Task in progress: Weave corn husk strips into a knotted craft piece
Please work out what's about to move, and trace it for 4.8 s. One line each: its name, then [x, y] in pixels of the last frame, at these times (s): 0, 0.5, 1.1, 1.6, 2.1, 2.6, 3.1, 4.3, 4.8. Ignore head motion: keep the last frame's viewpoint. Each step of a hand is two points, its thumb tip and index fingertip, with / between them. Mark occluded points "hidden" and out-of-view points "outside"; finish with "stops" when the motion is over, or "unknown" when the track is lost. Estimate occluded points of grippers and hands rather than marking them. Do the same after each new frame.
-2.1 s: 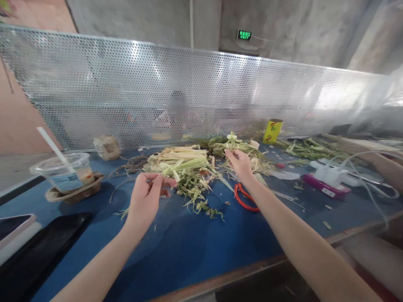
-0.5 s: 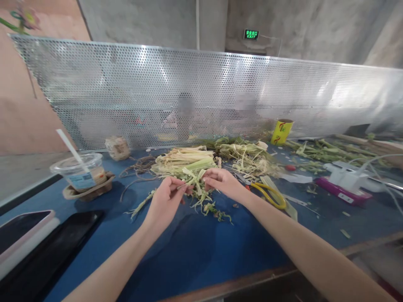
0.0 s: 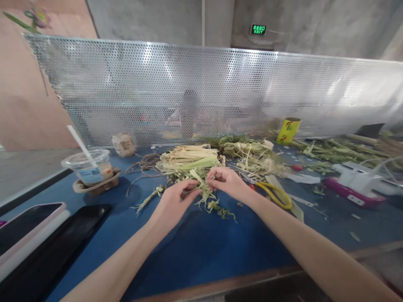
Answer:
knotted pale green corn husk piece: [201, 185] [202, 189] [199, 183] [204, 183] [203, 185] [199, 187] [200, 188] [193, 184] [192, 183]
left hand: [198, 190]/[200, 185] [196, 191]/[200, 194] [207, 195]/[195, 180] [208, 199]/[195, 179] [206, 196]/[200, 191] [207, 194]/[203, 192] [206, 195]/[205, 199] [199, 188]/[198, 201] [197, 183]/[197, 195]
right hand: [206, 183]/[208, 182] [207, 182]/[212, 185] [199, 192]/[202, 187] [200, 189]/[202, 189] [207, 177]/[201, 182] [204, 187]/[206, 185] [205, 184]/[209, 189] [205, 193]/[214, 204] [206, 190]/[212, 201]

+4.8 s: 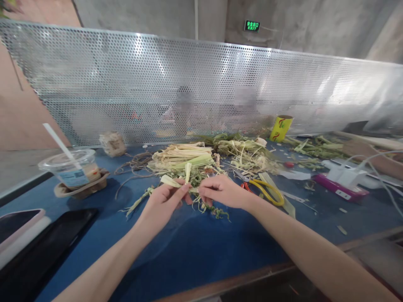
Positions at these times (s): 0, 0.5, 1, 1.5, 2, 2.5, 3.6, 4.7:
knotted pale green corn husk piece: [184, 185] [193, 188] [191, 189] [199, 183] [196, 180] [192, 187] [192, 195] [196, 186]
left hand: [189, 184]/[190, 196] [194, 189]/[196, 175] [182, 186]/[188, 173] [196, 195]/[197, 176] [198, 192]/[201, 180] [203, 192]/[200, 194] [202, 193]/[197, 200] [198, 194]/[194, 178]
right hand: [198, 191]/[205, 202] [191, 200]/[192, 198] [189, 200]/[192, 205] [192, 190]/[195, 187] [197, 181]/[199, 183] [193, 185]/[200, 177] [199, 182]/[198, 192] [194, 195]/[190, 192]

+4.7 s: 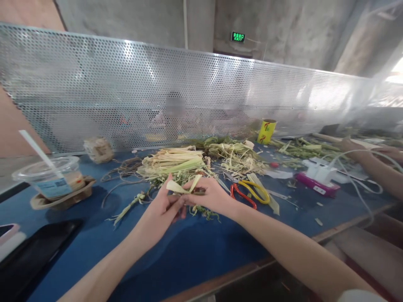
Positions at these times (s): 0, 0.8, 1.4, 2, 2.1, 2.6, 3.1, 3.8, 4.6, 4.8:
knotted pale green corn husk piece: [186, 190] [185, 184] [184, 189] [185, 194] [184, 193] [169, 189] [174, 190] [168, 182] [165, 180] [163, 180]
left hand: [188, 196]/[185, 182] [181, 198]/[187, 205] [182, 197]/[181, 193] [189, 202]/[184, 210] [191, 202]/[187, 206] [178, 190]/[172, 193] [181, 193]/[176, 196] [176, 184]/[169, 182] [174, 181]/[168, 179] [172, 180]/[167, 178]
right hand: [184, 198]/[180, 195] [188, 186]/[182, 184] [187, 192]/[183, 188] [187, 189]/[187, 191] [188, 186]/[187, 188] [189, 186]/[183, 184] [249, 134]/[250, 127] [184, 198]/[190, 169] [192, 208]/[191, 188] [193, 208]/[191, 188]

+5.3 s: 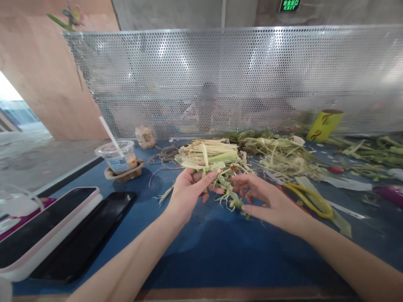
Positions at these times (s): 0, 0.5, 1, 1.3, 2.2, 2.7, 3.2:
knotted pale green corn husk piece: [207, 168] [207, 166] [206, 167] [210, 169] [215, 173] [218, 181] [226, 184]
left hand: [218, 172]/[208, 167] [213, 168]/[210, 165] [220, 175]/[209, 167] [224, 179]/[210, 169] [218, 170]/[216, 174] [220, 176]/[217, 198] [225, 181]/[231, 195]
right hand: [242, 204]/[232, 183] [238, 207]/[236, 204] [237, 207]/[235, 203] [238, 206]/[236, 202] [240, 174]/[239, 178] [222, 191]/[232, 204] [226, 189]/[225, 180]

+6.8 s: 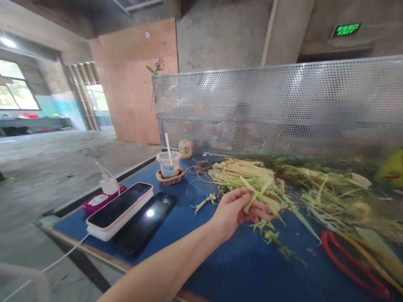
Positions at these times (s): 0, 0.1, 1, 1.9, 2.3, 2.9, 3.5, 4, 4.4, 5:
knotted pale green corn husk piece: [256, 194] [257, 192] [257, 199] [257, 195] [258, 197] [248, 193] [255, 200] [257, 204] [260, 204] [262, 204]
left hand: [255, 194]/[257, 195] [253, 195]/[256, 195] [258, 209]/[263, 199] [260, 198]/[263, 198] [261, 198]/[263, 200] [259, 199]/[251, 193] [265, 207]/[260, 198] [263, 210]/[261, 213] [265, 210]/[266, 217] [274, 213]/[275, 220]

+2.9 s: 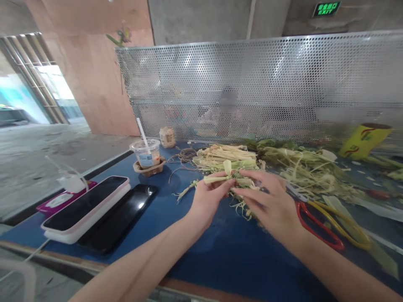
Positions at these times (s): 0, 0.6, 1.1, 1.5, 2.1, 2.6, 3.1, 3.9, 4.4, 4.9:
knotted pale green corn husk piece: [227, 176] [235, 182] [236, 186] [240, 186] [241, 186] [239, 190] [243, 185] [248, 199] [246, 192] [249, 188]
left hand: [238, 181]/[231, 175] [244, 188]/[240, 180] [242, 191]/[240, 195] [244, 191]/[245, 197] [252, 193]/[253, 199] [242, 194]/[245, 204] [246, 189]/[245, 207] [249, 193]/[249, 208] [249, 189]/[248, 207] [249, 195]/[253, 206]
right hand: [245, 193]/[235, 192] [246, 184]/[244, 184] [252, 199]/[242, 198] [240, 192]/[244, 194] [253, 189]/[252, 193] [250, 194]/[242, 194] [249, 192]/[249, 187] [257, 203]/[247, 201] [257, 197]/[251, 197] [261, 193]/[257, 195]

